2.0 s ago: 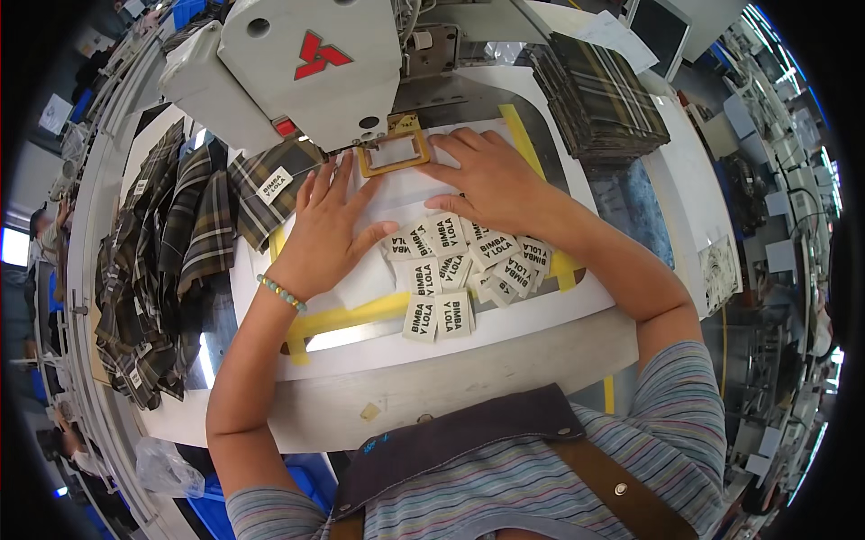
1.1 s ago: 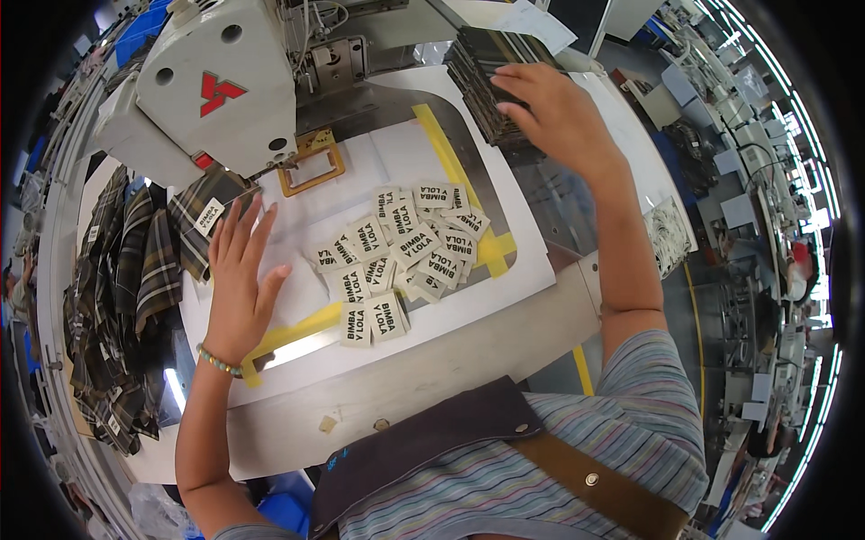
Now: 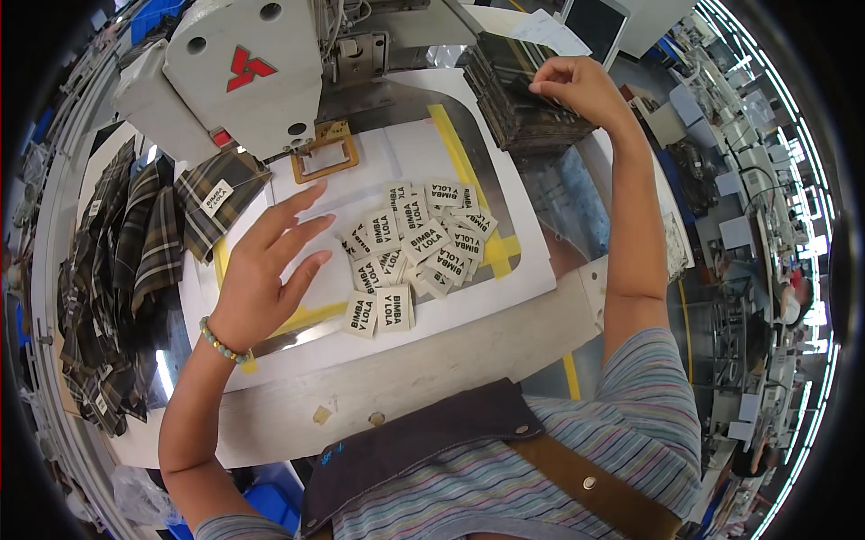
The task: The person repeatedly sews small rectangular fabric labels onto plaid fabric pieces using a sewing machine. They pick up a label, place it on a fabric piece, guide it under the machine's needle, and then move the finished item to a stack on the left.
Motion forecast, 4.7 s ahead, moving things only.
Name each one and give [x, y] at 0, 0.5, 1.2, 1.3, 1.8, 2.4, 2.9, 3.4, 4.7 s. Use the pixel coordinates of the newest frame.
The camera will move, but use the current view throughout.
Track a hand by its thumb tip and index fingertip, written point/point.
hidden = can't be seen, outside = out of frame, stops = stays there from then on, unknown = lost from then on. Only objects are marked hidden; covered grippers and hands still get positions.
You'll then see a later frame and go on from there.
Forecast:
plaid fabric piece: [520, 67] [525, 68] [580, 19] [579, 14] [428, 109] [435, 131] [368, 146] [416, 144] [327, 170]
left hand: [316, 261]/[327, 222] [329, 270]/[335, 243] [329, 262]/[341, 233] [347, 251]/[361, 219] [385, 177]/[388, 146] [380, 175]/[384, 166] [270, 220]/[273, 198] [235, 266]/[236, 229] [268, 244]/[281, 207]
right hand: [535, 82]/[537, 82] [545, 67]/[546, 75] outside outside [400, 165]/[400, 156] [475, 177]/[470, 172] [414, 164]/[403, 157] [465, 169]/[446, 151] [405, 190]/[387, 167]

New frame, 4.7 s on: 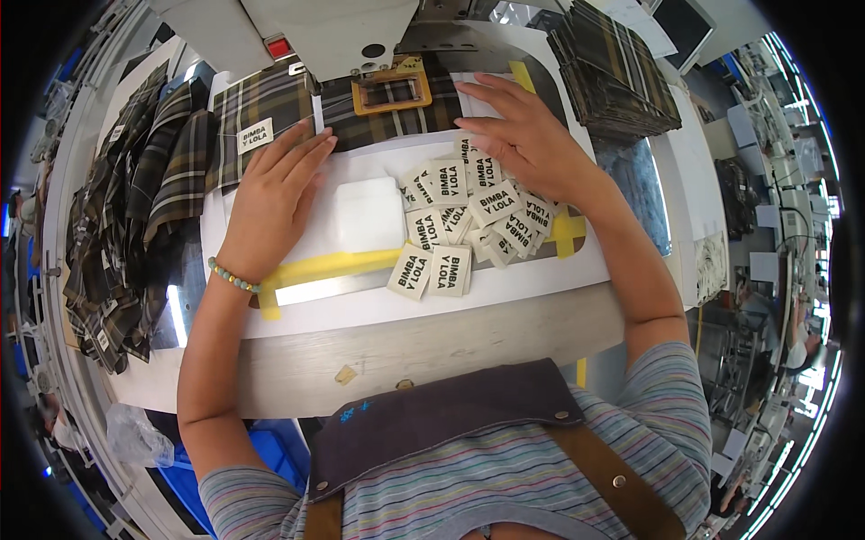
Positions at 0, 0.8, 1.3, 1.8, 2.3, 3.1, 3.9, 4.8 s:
white BIMBA Y LOLA label: hidden hidden hidden hidden [465, 186] [431, 192] [419, 157] [401, 94]
left hand: [309, 180]/[331, 141] [322, 191]/[338, 152] [321, 189]/[337, 154] [316, 187]/[335, 152] [313, 174]/[327, 149] [396, 190]/[400, 191] [400, 157]/[410, 154] [364, 144]/[371, 120]
right hand: [476, 145]/[458, 117] [474, 153]/[453, 118] [479, 153]/[458, 120] [491, 136]/[471, 110] [460, 195]/[467, 184] [438, 150]/[427, 136] [433, 152]/[424, 141] [414, 81]/[413, 84]

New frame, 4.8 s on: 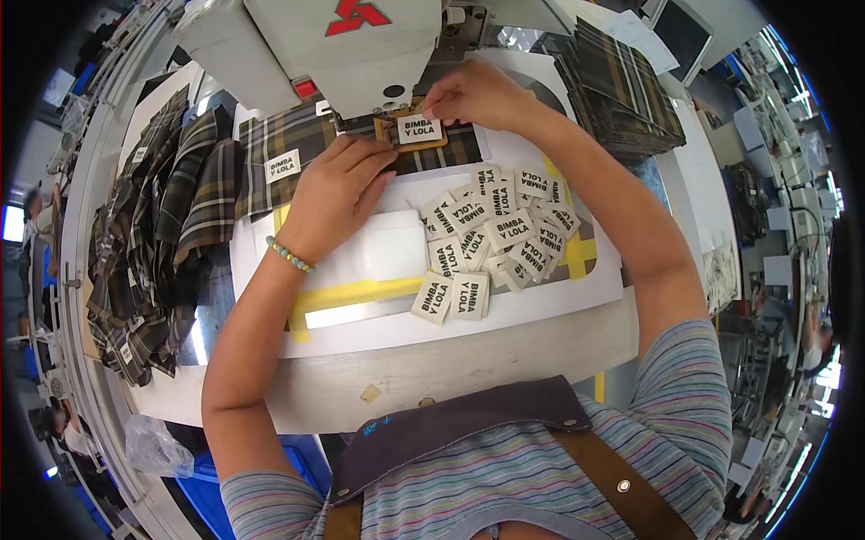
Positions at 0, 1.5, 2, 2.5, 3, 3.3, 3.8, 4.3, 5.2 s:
left hand: [386, 177]/[392, 153] [361, 179]/[366, 144] [362, 182]/[368, 146] [362, 180]/[368, 147] [360, 164]/[366, 133] [334, 175]/[342, 146] [361, 175]/[375, 143] [367, 173]/[382, 142] [368, 157]/[382, 129]
right hand: [430, 113]/[429, 115] [443, 142]/[404, 141] [439, 143]/[401, 141] [439, 140]/[401, 144] [441, 128]/[407, 126] [529, 112]/[503, 99] [531, 109]/[510, 100] [524, 110]/[504, 104] [524, 119]/[506, 108]

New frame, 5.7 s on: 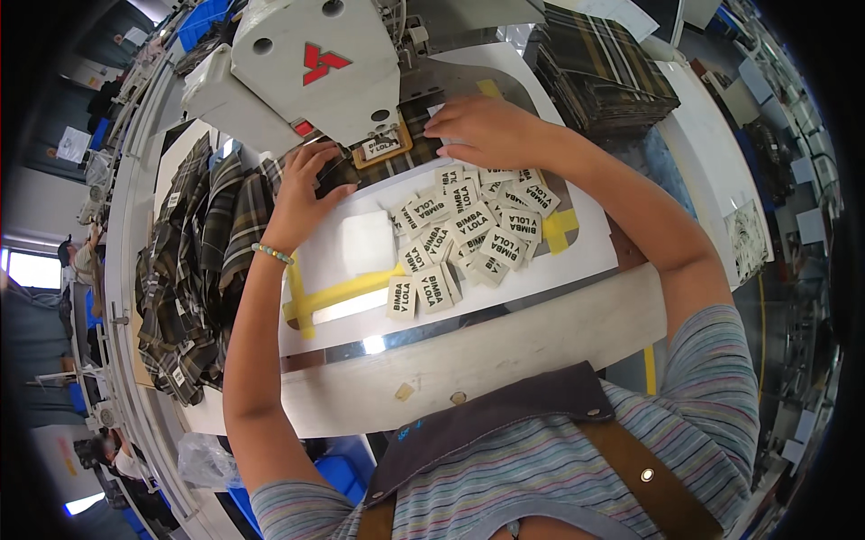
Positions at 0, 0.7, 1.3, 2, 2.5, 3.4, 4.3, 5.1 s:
plaid fabric piece with label: [280, 171] [280, 171] [292, 192] [257, 210] [229, 231] [219, 249] stops
plaid fabric piece: [381, 148] [403, 151] [394, 181] [286, 206] stops
white BIMBA Y LOLA label: [381, 143] [381, 143] [394, 183] [284, 207] stops
thin white backing sheet: hidden hidden [388, 250] [388, 250] [388, 250] [400, 237] [430, 181] [415, 152]
heap of labeled plaid pieces: [193, 263] [193, 263] [193, 263] [177, 286] [176, 287] [184, 281] stops
left hand: [348, 187]/[335, 154] [374, 174]/[360, 170] [357, 211]/[350, 201] [261, 208]/[240, 182] [231, 237]/[208, 219] [408, 254]/[406, 205] [405, 230]/[396, 200] [437, 219]/[422, 175]
right hand: [447, 150]/[434, 135] [461, 160]/[468, 148] [451, 190]/[449, 183] [473, 170]/[475, 160] [487, 174]/[492, 163] [481, 187]/[477, 170] [467, 164]/[475, 157] [463, 168]/[451, 143]

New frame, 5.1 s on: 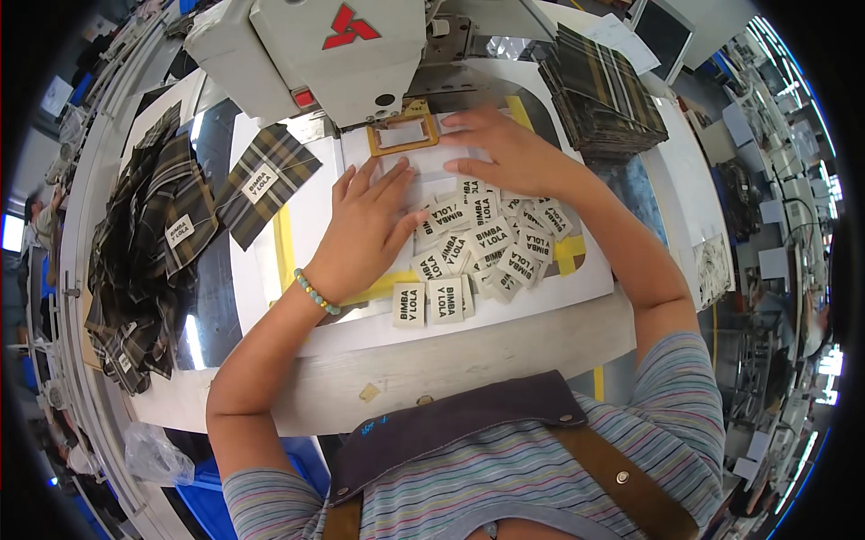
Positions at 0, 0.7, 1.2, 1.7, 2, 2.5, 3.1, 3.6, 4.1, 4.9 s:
plaid fabric piece: [610, 84] [610, 84] [610, 84] [610, 84] [601, 68] [520, 115] [461, 123] [404, 143] stops
left hand: [419, 218]/[409, 172] [417, 220]/[406, 167] [420, 209]/[401, 153] [414, 206]/[393, 155] [405, 203]/[402, 167] [458, 200]/[477, 174] [413, 185]/[428, 172] [330, 202]/[347, 184] [325, 219]/[356, 186] [317, 215]/[351, 175]
right hand: [452, 170]/[441, 143] [431, 194]/[415, 155] [433, 186]/[414, 150] [539, 115]/[534, 80] [578, 94]/[580, 79] [489, 170]/[494, 170] [520, 154]/[513, 149] [473, 170]/[465, 148] [480, 179]/[460, 152] [485, 182]/[465, 156]

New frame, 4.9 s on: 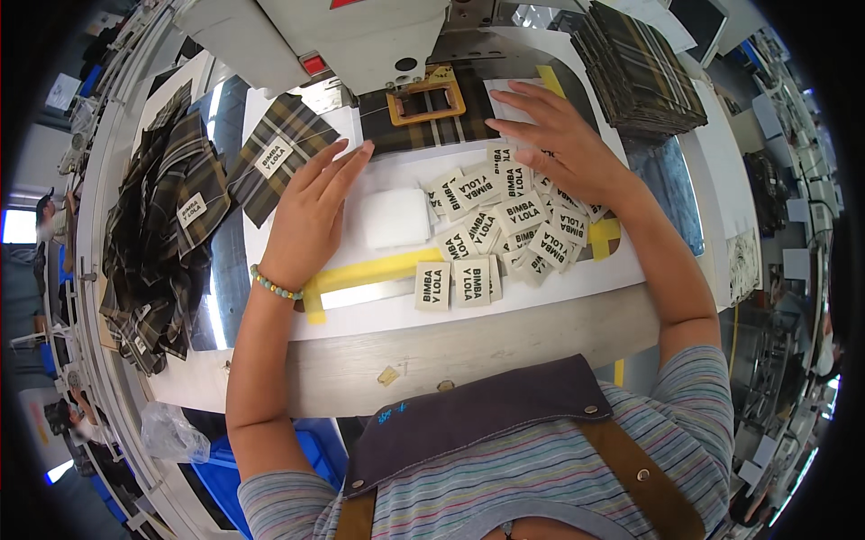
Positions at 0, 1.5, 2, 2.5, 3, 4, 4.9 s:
white BIMBA Y LOLA label: hidden [509, 150] [476, 190] [427, 107] [430, 109] [419, 111] [418, 99]
left hand: [334, 189]/[370, 146] [377, 181]/[390, 146] [456, 201]/[459, 177] [394, 148]/[399, 121] [410, 156]/[412, 118] unknown
right hand: [515, 155]/[494, 127] [519, 141]/[523, 135] [495, 181]/[483, 173] [438, 94]/[440, 90] [463, 100]/[445, 96] [453, 116]/[417, 116] [446, 110]/[416, 109]

